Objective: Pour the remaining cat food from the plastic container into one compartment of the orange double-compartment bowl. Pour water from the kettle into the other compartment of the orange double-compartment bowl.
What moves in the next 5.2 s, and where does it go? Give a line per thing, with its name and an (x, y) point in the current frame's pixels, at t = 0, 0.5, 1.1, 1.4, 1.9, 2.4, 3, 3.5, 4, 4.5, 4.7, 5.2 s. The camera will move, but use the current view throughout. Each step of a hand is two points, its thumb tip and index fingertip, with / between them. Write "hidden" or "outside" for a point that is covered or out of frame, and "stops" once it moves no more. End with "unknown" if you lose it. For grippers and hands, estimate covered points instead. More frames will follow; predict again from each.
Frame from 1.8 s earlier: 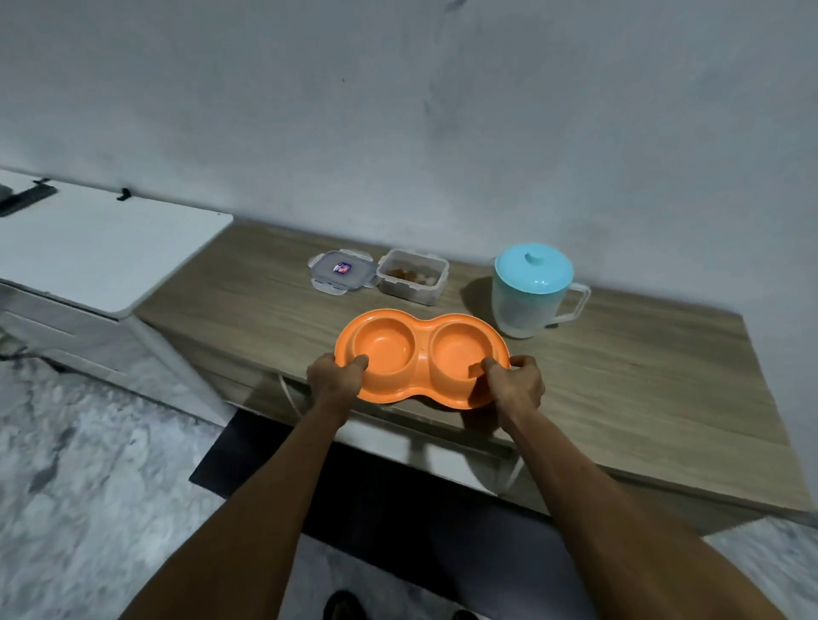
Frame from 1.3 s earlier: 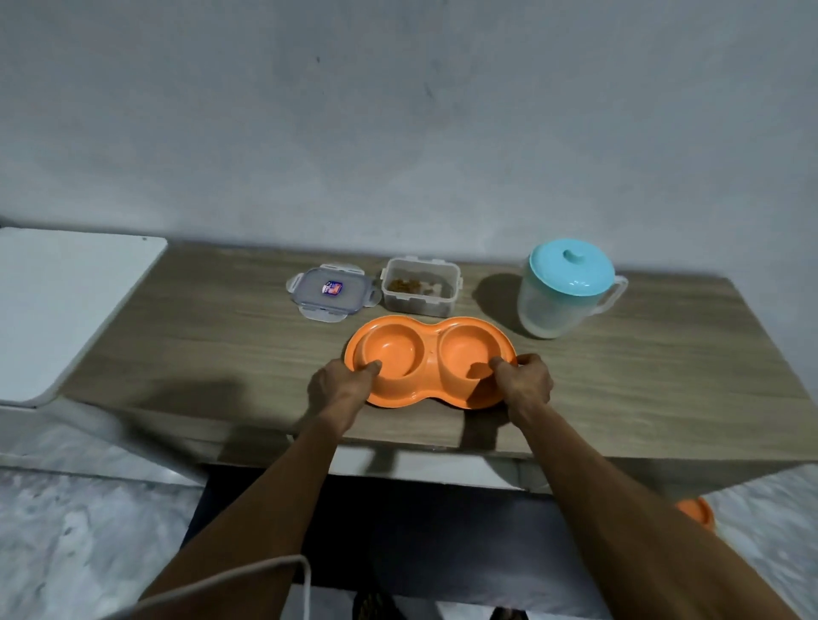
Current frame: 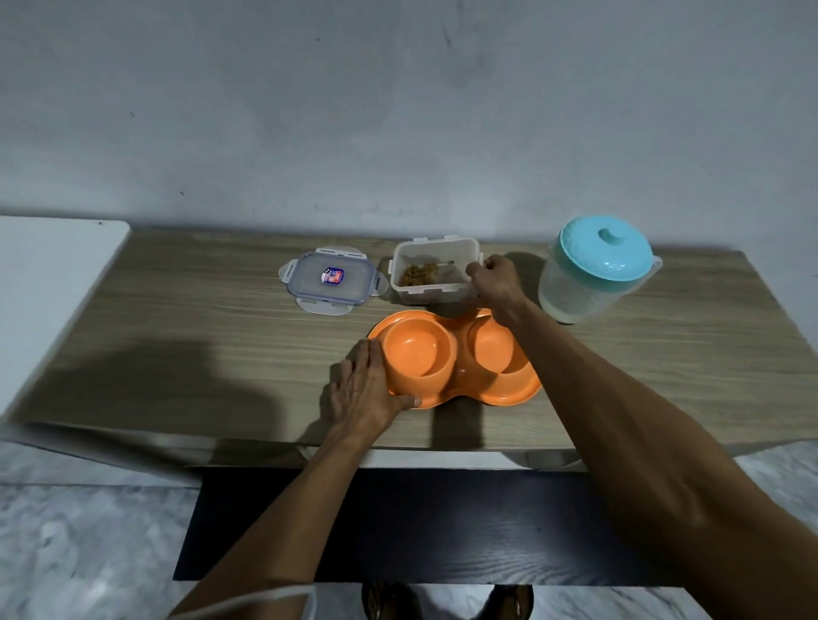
clear plastic food container: (436, 270) (438, 289) (426, 322) (427, 326) (426, 316) (437, 253) (432, 271) stops
water pitcher with blue lid: (594, 268) (594, 268) (594, 268) (594, 268) (594, 268) (594, 268) (594, 268) (594, 268) (594, 268) (588, 267) (584, 275) (582, 293)
left hand: (419, 400)/(372, 333) (421, 404)/(375, 336) (416, 401)/(378, 341) (418, 401)/(379, 340) (417, 401)/(376, 340) (419, 400)/(374, 335) (419, 400)/(374, 334) (479, 381)/(429, 308) (513, 382)/(465, 320) stops
right hand: (469, 266)/(473, 271) (470, 297)/(489, 299) (449, 360)/(464, 349) (451, 364)/(466, 354) (455, 351)/(468, 344) (470, 258)/(483, 261) (469, 275)/(471, 277) (563, 302)/(552, 304) (663, 276)/(641, 285) (633, 249)/(632, 261) (630, 246)/(637, 262) (617, 240)/(634, 264)

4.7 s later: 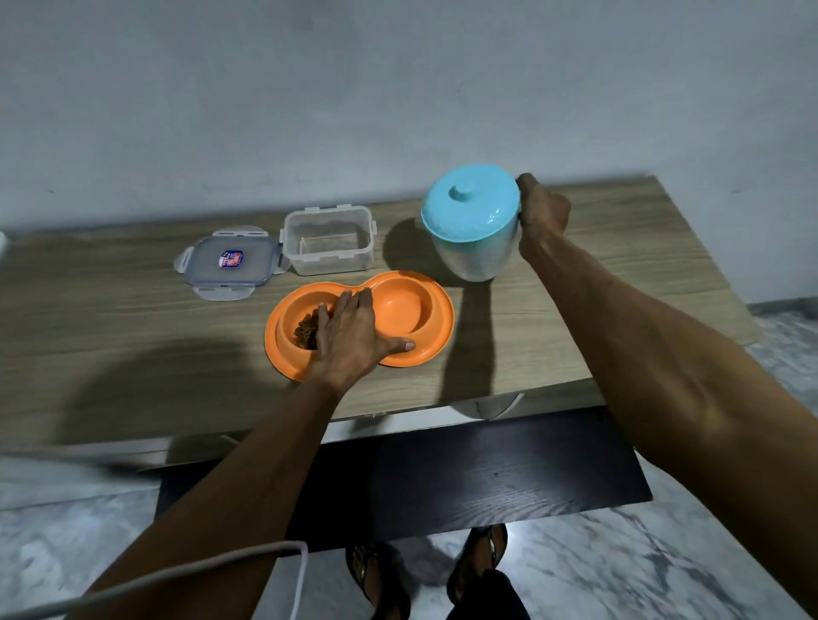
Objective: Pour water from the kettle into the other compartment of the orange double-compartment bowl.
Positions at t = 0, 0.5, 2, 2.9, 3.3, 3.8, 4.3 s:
water pitcher with blue lid: (473, 222) (460, 242) stops
right hand: (513, 187)/(519, 202) (486, 182)/(503, 205) (481, 188)/(501, 209) stops

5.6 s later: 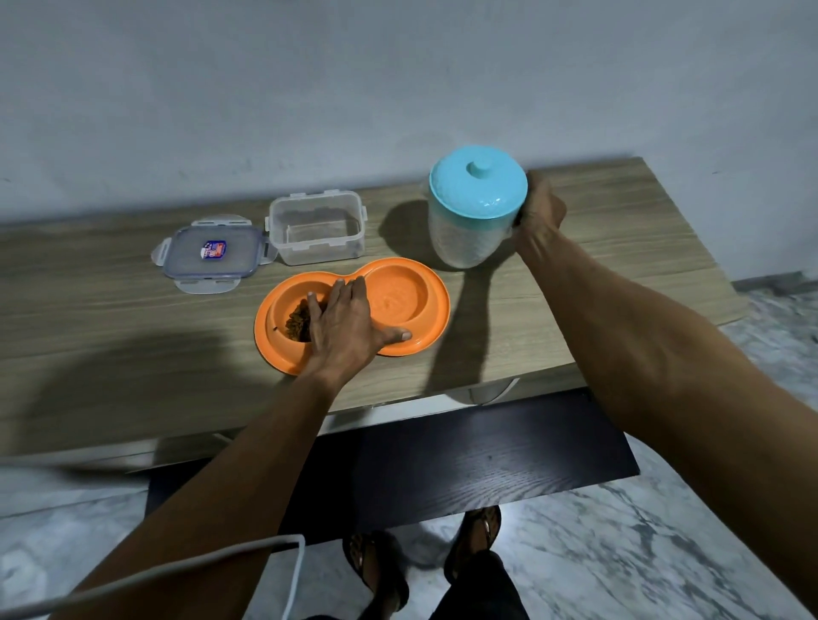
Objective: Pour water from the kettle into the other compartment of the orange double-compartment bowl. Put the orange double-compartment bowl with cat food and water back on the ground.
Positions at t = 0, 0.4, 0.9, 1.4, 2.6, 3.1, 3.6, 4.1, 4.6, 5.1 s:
orange double-compartment pet bowl: (353, 314) (353, 314) (356, 314) (363, 324) outside outside outside (702, 365) (678, 374) (677, 375)
left hand: (408, 328)/(359, 274) (409, 330)/(359, 273) (290, 301)/(249, 305) (295, 332)/(278, 346) outside outside (797, 315)/(772, 322) (684, 365)/(671, 371) (660, 379)/(664, 380) (662, 377)/(650, 377)
right hand: (513, 185)/(517, 192) (553, 194)/(526, 207) (434, 279)/(455, 288) (428, 305)/(452, 312) outside outside outside (739, 364)/(741, 362) (707, 372)/(710, 372) (706, 374)/(709, 373)

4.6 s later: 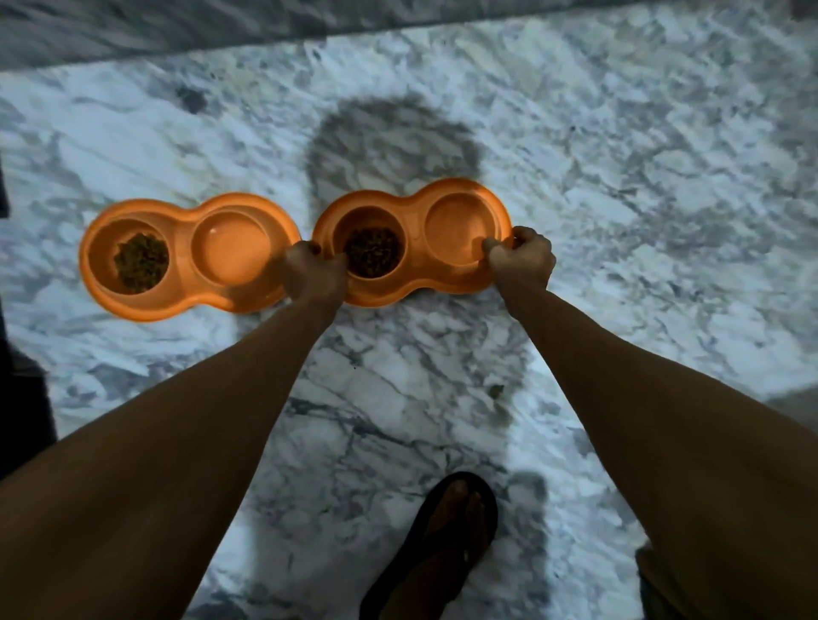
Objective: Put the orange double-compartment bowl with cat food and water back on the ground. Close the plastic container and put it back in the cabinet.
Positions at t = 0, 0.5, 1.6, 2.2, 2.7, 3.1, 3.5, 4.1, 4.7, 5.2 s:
orange double-compartment pet bowl: (413, 242) (412, 246) (375, 279) stops
left hand: (343, 259)/(334, 265) (344, 253)/(322, 253) unknown

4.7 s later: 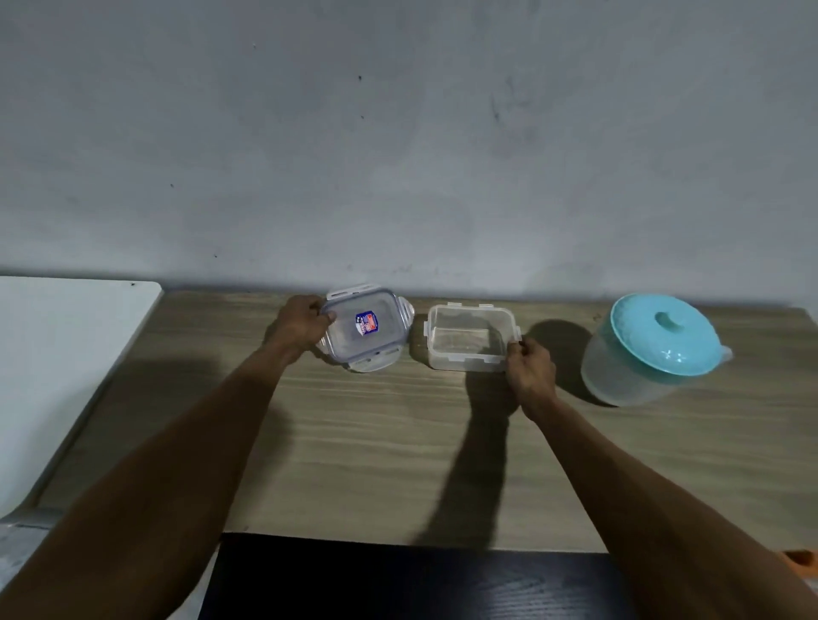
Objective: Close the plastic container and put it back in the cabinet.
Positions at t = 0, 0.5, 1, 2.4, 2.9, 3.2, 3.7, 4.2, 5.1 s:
clear plastic food container: (472, 337) (475, 347) (473, 346) (462, 348) (463, 348) (472, 348) (470, 348) (472, 351) outside
clip-on container lid with sticker: (366, 325) (444, 298) (468, 322) (462, 328) (464, 327) (472, 329) (471, 329) (472, 330) (524, 598)
left hand: (332, 317)/(330, 319) (406, 282)/(408, 281) (438, 299)/(435, 297) (439, 329)/(421, 306) (443, 328)/(423, 309) (448, 327)/(421, 313) (439, 324)/(423, 326) (438, 326)/(435, 340) (448, 602)/outside
right hand: (514, 341)/(509, 343) (528, 325)/(513, 328) (524, 330)/(526, 340) (471, 370)/(464, 294) (464, 372)/(474, 294) (507, 331)/(509, 341) (509, 328)/(508, 343) (513, 331)/(506, 343) (604, 613)/(568, 603)

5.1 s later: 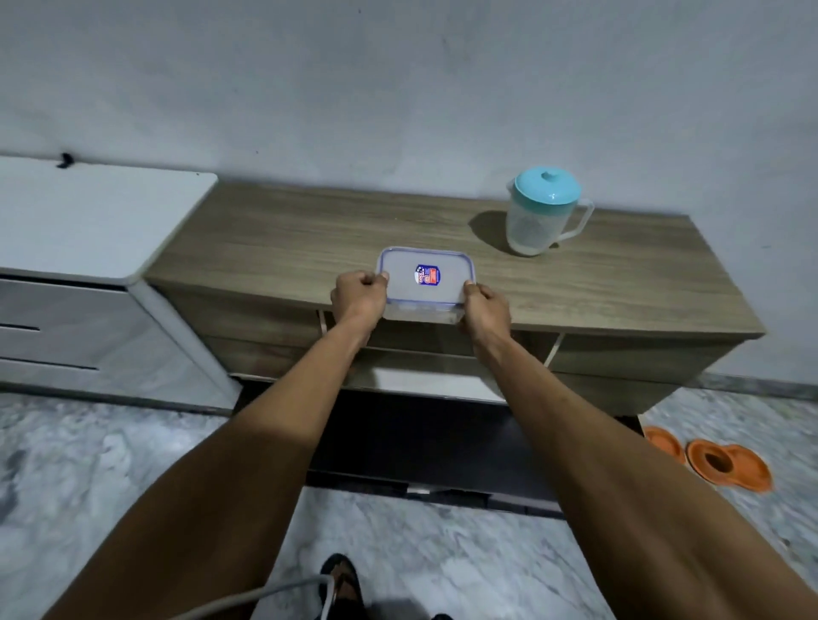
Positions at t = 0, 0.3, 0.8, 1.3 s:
clear plastic food container: (426, 294) (403, 347) (379, 348) (379, 326)
clip-on container lid with sticker: (426, 276) (404, 333) (379, 336) (378, 317)
left hand: (384, 271)/(387, 290) (366, 327)/(367, 334) (352, 342)/(347, 339) (352, 329)/(349, 328)
right hand: (467, 282)/(453, 292) (440, 340)/(429, 342) (403, 341)/(400, 347) (404, 322)/(403, 327)

